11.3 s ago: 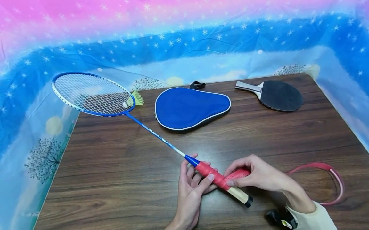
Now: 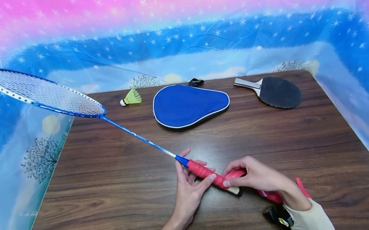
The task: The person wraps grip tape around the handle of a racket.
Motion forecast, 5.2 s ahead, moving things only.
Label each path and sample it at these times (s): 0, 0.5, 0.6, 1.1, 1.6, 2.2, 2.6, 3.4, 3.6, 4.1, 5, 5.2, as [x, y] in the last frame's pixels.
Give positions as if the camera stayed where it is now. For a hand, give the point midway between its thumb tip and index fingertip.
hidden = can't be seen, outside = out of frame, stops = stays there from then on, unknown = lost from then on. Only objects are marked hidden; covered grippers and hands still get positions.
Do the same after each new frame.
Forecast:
blue and white badminton racket: [125, 129] [127, 126] [127, 125] [125, 122] [123, 118] [134, 112] [132, 119] [129, 116] [134, 116] [132, 118] [130, 119] [132, 123]
left hand: [196, 159] [196, 162] [197, 164] [197, 160] [201, 165] stops

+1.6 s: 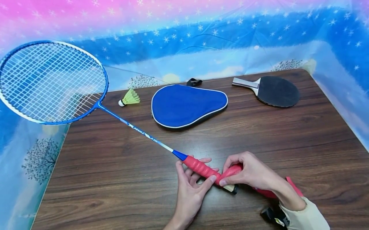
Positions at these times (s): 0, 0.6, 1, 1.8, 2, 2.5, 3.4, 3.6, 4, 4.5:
blue and white badminton racket: [122, 119] [133, 114] [131, 121] [128, 118] [132, 117] [131, 119] [129, 121] [130, 124] [127, 124] [126, 120]

